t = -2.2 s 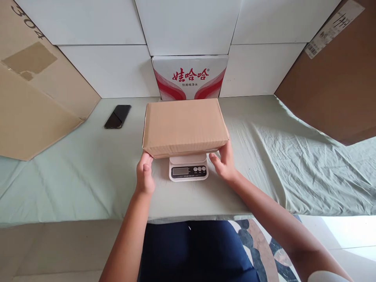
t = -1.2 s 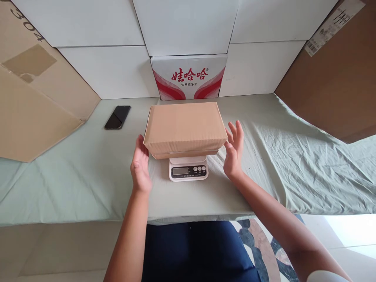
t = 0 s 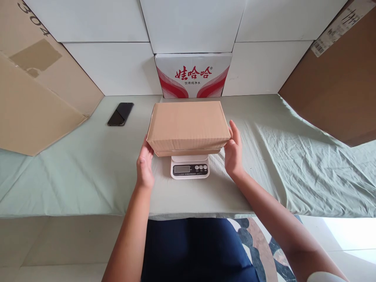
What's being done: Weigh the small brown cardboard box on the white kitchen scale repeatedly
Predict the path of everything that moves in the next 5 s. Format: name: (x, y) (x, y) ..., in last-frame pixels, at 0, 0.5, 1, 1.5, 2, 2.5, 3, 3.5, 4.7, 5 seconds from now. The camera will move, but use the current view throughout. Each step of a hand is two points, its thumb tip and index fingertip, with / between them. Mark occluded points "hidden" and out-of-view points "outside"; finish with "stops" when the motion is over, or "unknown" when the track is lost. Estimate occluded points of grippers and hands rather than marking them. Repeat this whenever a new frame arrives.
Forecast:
small brown cardboard box: (188, 128) (188, 103) (188, 108) (188, 108) (189, 104) (194, 128) (191, 129) (192, 130) (185, 105) (186, 108)
left hand: (139, 157)/(152, 134) (143, 129)/(158, 114) (155, 115)/(164, 111) (150, 114)/(161, 108) (152, 121)/(165, 111) (148, 159)/(165, 142) (144, 158)/(160, 137) (142, 158)/(157, 135) (153, 111)/(165, 110) (154, 112)/(163, 108)
right hand: (228, 140)/(230, 122) (216, 120)/(222, 95) (209, 112)/(214, 99) (218, 110)/(221, 101) (210, 120)/(214, 99) (218, 155)/(227, 127) (220, 154)/(231, 124) (229, 148)/(235, 122) (203, 112)/(211, 95) (209, 111)/(216, 96)

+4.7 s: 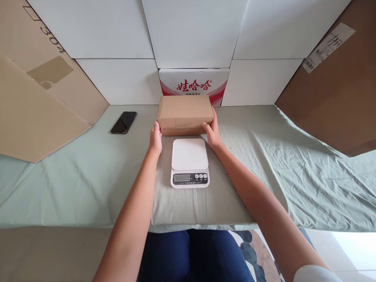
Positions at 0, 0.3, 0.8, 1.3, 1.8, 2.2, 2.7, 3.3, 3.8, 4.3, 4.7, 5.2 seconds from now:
small brown cardboard box: (185, 115) (186, 118) (187, 118) (187, 108) (191, 135) (189, 138) (189, 138) (189, 138) (187, 111) (188, 119) stops
left hand: (154, 122)/(166, 119) (155, 122)/(164, 118) (149, 123)/(158, 116) (151, 127)/(163, 118) (149, 170)/(162, 150) (148, 170)/(160, 149) (128, 165)/(137, 141) (143, 168)/(157, 147) (151, 126)/(164, 120) (151, 123)/(155, 117) (133, 123)/(139, 117) (156, 125)/(164, 119)
right hand: (202, 123)/(210, 106) (208, 122)/(214, 108) (213, 123)/(219, 111) (208, 128)/(218, 104) (217, 166)/(226, 139) (216, 165)/(225, 137) (229, 156)/(240, 132) (221, 161)/(226, 135) (208, 128)/(217, 104) (211, 124)/(219, 111) (229, 121)/(237, 114) (217, 123)/(220, 114)

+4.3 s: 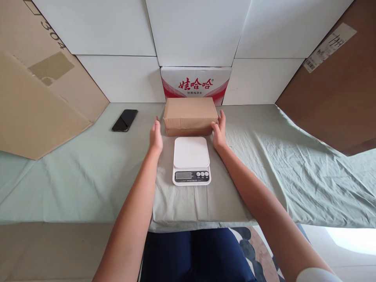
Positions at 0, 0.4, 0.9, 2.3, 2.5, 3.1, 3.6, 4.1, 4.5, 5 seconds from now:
small brown cardboard box: (190, 117) (190, 117) (190, 117) (191, 137) (192, 136) (192, 137) (193, 136) (193, 123) (190, 116) (191, 118)
left hand: (153, 121)/(157, 115) (135, 121)/(140, 114) (158, 123)/(166, 116) (154, 162)/(161, 143) (153, 162)/(158, 142) (149, 161)/(156, 140) (149, 160)/(157, 139) (148, 142)/(162, 127) (159, 123)/(169, 120) (152, 121)/(161, 116)
right hand: (213, 122)/(221, 109) (231, 120)/(239, 113) (219, 121)/(222, 112) (214, 156)/(223, 131) (216, 155)/(228, 131) (219, 155)/(231, 132) (219, 154)/(228, 131) (218, 136)/(221, 117) (208, 125)/(213, 112) (218, 123)/(223, 114)

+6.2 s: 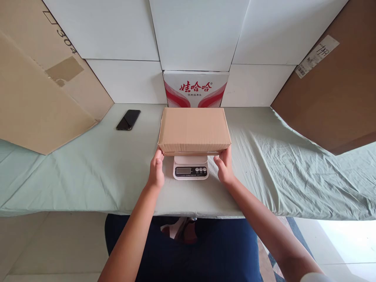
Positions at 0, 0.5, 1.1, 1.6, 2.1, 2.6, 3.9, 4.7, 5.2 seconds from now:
small brown cardboard box: (194, 132) (194, 135) (193, 135) (194, 135) (192, 122) (190, 116) (191, 117) (191, 131) (189, 135)
left hand: (157, 159)/(169, 142) (154, 160)/(167, 142) (143, 156)/(160, 139) (148, 157)/(165, 141) (145, 141)/(165, 128) (161, 122)/(172, 118) (170, 125)/(172, 118) (167, 162)/(162, 140) (164, 159)/(162, 141)
right hand: (214, 155)/(221, 134) (216, 154)/(221, 133) (230, 145)/(233, 129) (228, 146)/(224, 132) (224, 133)/(221, 117) (211, 121)/(210, 110) (210, 121)/(209, 112) (213, 154)/(219, 130) (215, 152)/(218, 131)

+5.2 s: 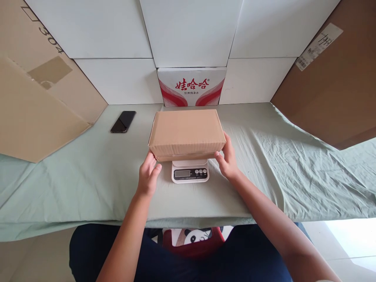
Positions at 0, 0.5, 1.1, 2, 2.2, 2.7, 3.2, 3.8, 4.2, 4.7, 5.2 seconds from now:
small brown cardboard box: (187, 136) (187, 136) (187, 135) (189, 112) (187, 116) (188, 116) (188, 112) (184, 139) (187, 137) (191, 136) (191, 137)
left hand: (161, 163)/(158, 143) (160, 164)/(153, 142) (160, 163)/(155, 142) (163, 120)/(168, 116) (163, 123)/(167, 119) (146, 119)/(149, 114) (159, 125)/(166, 119) (146, 175)/(155, 150) (151, 168)/(159, 146) (154, 165)/(162, 144) (155, 166)/(162, 144)
right hand: (214, 153)/(217, 130) (222, 148)/(223, 130) (224, 146)/(221, 132) (207, 120)/(212, 104) (206, 122)/(210, 110) (223, 115)/(225, 110) (208, 121)/(209, 107) (211, 159)/(214, 136) (213, 154)/(214, 134) (216, 152)/(218, 132) (216, 151)/(218, 132)

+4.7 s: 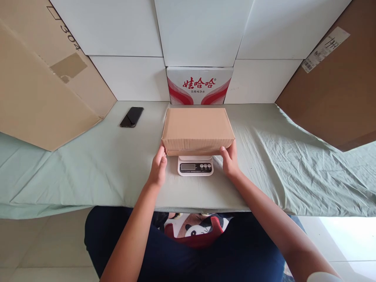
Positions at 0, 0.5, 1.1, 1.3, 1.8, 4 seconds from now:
small brown cardboard box: (198, 132) (198, 132) (198, 132) (198, 132) (198, 132) (192, 113)
left hand: (164, 156)/(170, 138) (164, 157)/(170, 138) (144, 155)/(151, 135) (145, 156)/(152, 135) unknown
right hand: (222, 147)/(224, 128) (222, 146)/(225, 128) (240, 137)/(238, 126) (235, 138)/(234, 128) (236, 136)/(233, 129) (215, 115)/(217, 109)

